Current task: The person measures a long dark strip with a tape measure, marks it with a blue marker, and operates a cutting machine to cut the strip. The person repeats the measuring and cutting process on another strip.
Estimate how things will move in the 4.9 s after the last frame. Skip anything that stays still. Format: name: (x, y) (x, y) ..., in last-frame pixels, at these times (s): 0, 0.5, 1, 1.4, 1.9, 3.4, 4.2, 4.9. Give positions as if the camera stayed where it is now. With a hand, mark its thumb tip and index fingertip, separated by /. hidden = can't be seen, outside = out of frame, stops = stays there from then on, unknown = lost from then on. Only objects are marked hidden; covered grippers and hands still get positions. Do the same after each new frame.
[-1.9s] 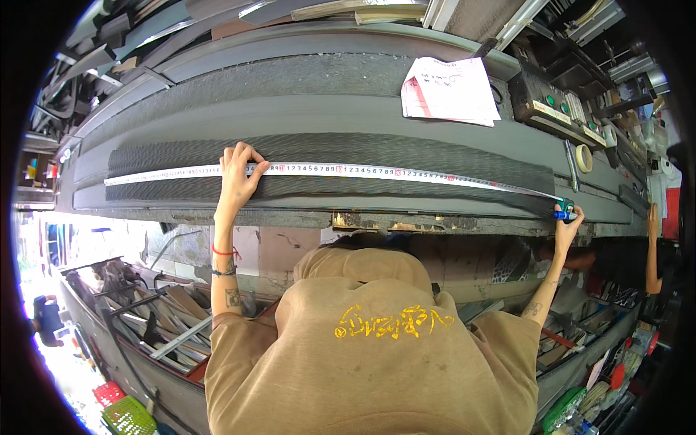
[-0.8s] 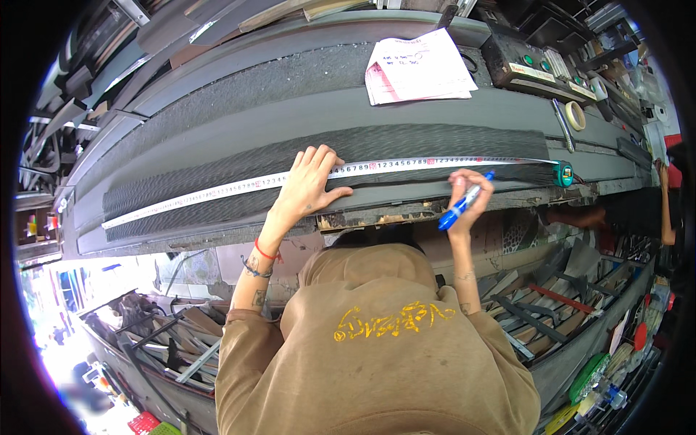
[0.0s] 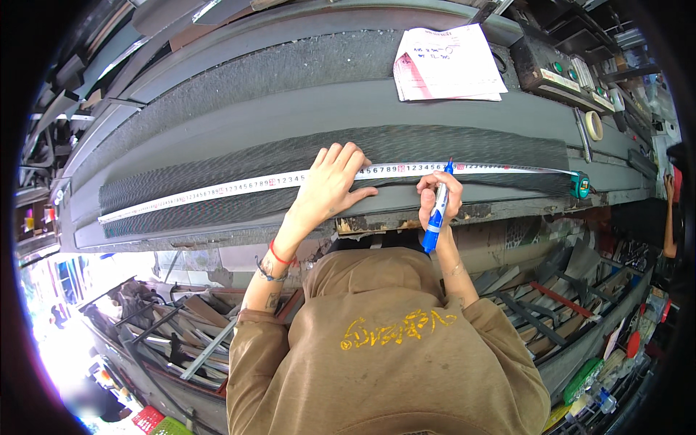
blue marker: (438, 209) (434, 207) (433, 206) (436, 204) (436, 204) (470, 213) (448, 199) (446, 197)
right hand: (420, 190)/(435, 171) (412, 186)/(432, 171) (413, 184)/(432, 168) (417, 182)/(434, 164) (420, 183)/(437, 163) (453, 177)/(459, 176) (415, 172)/(424, 176) (412, 168)/(419, 174)

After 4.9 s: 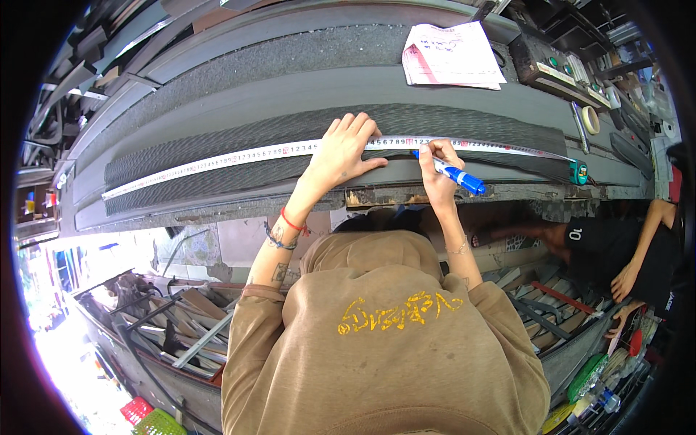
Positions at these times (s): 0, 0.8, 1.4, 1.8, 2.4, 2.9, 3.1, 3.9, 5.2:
teal tape measure: (580, 172) (580, 172) (575, 169) (569, 168) (574, 163) (545, 123) (586, 128) stops
blue marker: (451, 173) (471, 179) (566, 179) (570, 178) (585, 177) (557, 146) (591, 171) (615, 155) (447, 62)
small blue marker cap: hidden hidden hidden hidden hidden hidden (491, 115) (565, 118) (426, 51)
right hand: (419, 145)/(426, 152) (444, 150)/(444, 150) (561, 166)/(583, 163) (558, 166)/(576, 171) (566, 165)/(585, 164) (545, 131)/(562, 130) (582, 150)/(591, 157) (603, 139)/(594, 134) (436, 60)/(438, 51)

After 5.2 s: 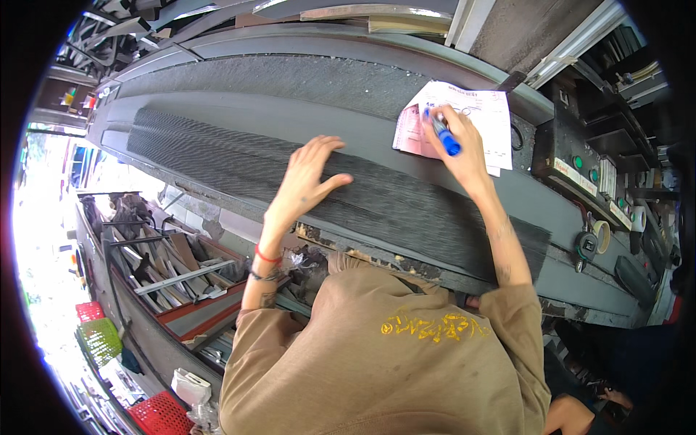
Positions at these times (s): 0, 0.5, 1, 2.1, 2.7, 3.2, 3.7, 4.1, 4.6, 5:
long dark pleated mesh strip: (343, 189) (347, 186) (368, 186) (454, 74) (448, 71) (487, 92) (477, 94) (467, 92) (465, 90) (489, 89)
blue marker: (442, 130) (354, 83) stops
small blue marker cap: (427, 112) (369, 65) stops
left hand: (350, 179)/(340, 143) (319, 208)/(336, 149) (264, 190)/(270, 127) (313, 32)/outside (289, 36)/outside (408, 68)/(422, 23) (334, 45)/(338, 1) (387, 63)/(400, 15) (348, 28)/outside (342, 44)/(347, 3)
right hand: (429, 125)/(436, 117) (406, 251)/(420, 186) (454, 247)/(474, 203) (560, 117)/(576, 102) (554, 127)/(572, 105) (580, 197)/(589, 182) (624, 250)/(631, 241) (641, 231)/(649, 223) (632, 255)/(638, 249) (638, 213)/(650, 191)

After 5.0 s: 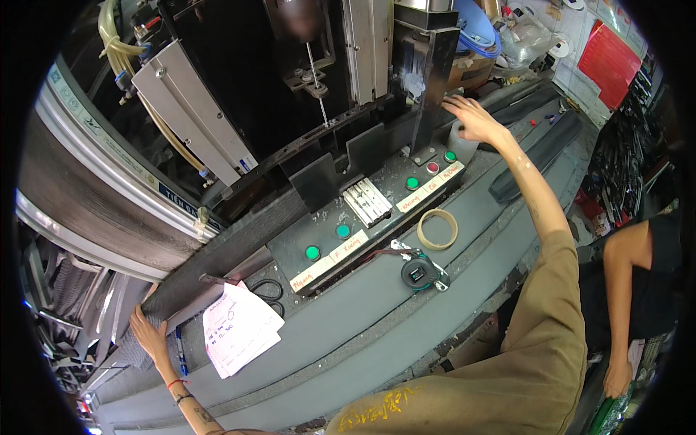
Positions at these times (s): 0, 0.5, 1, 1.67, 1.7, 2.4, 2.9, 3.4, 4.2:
left hand: (162, 325)/(136, 305) (149, 318)/(123, 307) (194, 295)/(169, 266) (202, 291)/(180, 257) stops
right hand: (459, 132)/(442, 101) (467, 130)/(458, 113) (468, 123)/(466, 107) (447, 214)/(441, 201) (445, 221)/(439, 210) (322, 275)/(313, 260) (313, 264)/(317, 258) stops

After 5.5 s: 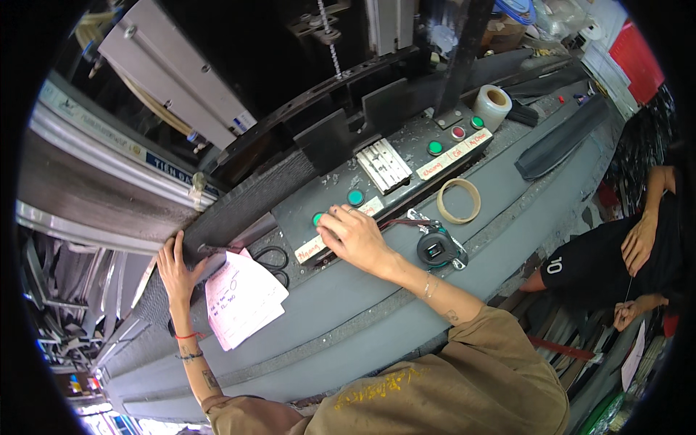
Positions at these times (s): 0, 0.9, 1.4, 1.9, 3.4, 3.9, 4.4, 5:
long dark pleated mesh strip: (281, 183) (159, 276) (122, 335) (95, 340) (260, 359) stops
teal tape measure: (436, 249) (436, 249) (436, 249) (436, 249) (453, 224) (198, 387) (214, 405) (223, 381)
left hand: (200, 261)/(178, 231) (96, 378)/(81, 383) unknown
right hand: (322, 231)/(324, 224) (223, 241)/(194, 218) (163, 285)/(129, 310) (162, 412)/(82, 394) (490, 221)/(462, 176) (214, 398)/(202, 362) (248, 397)/(211, 377) (241, 384)/(235, 364)

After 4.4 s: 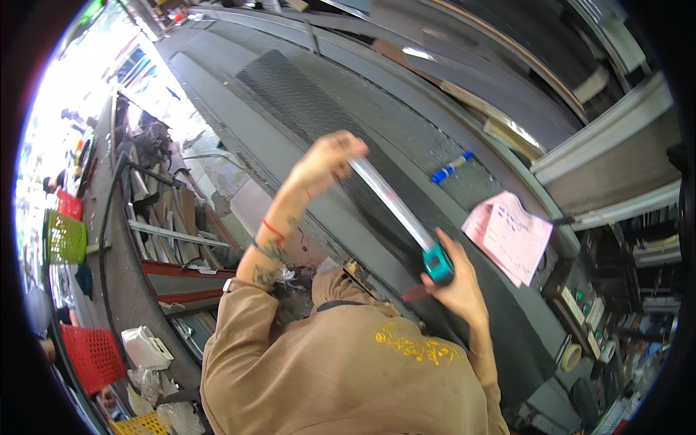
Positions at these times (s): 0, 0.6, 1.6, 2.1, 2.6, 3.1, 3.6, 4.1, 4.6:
teal tape measure: (438, 264) (439, 250) (479, 308) (510, 366) (507, 369) (509, 368) (511, 367) (516, 352) (554, 295)
left hand: (353, 145)/(352, 146) (292, 69)/(266, 70) (353, 118)/(357, 117) (350, 116)/(355, 114) (348, 117)/(353, 113) (347, 115)/(345, 111) (339, 137)/(337, 128) (340, 112)/(343, 107) (374, 203)/(408, 164)
right hand: (427, 283)/(442, 234) (431, 265)/(436, 244) (469, 325)/(478, 294) (489, 379)/(510, 352) (489, 384)/(504, 357) (488, 383)/(505, 356) (487, 380)/(506, 355) (488, 364)/(529, 329) (524, 289)/(569, 274)

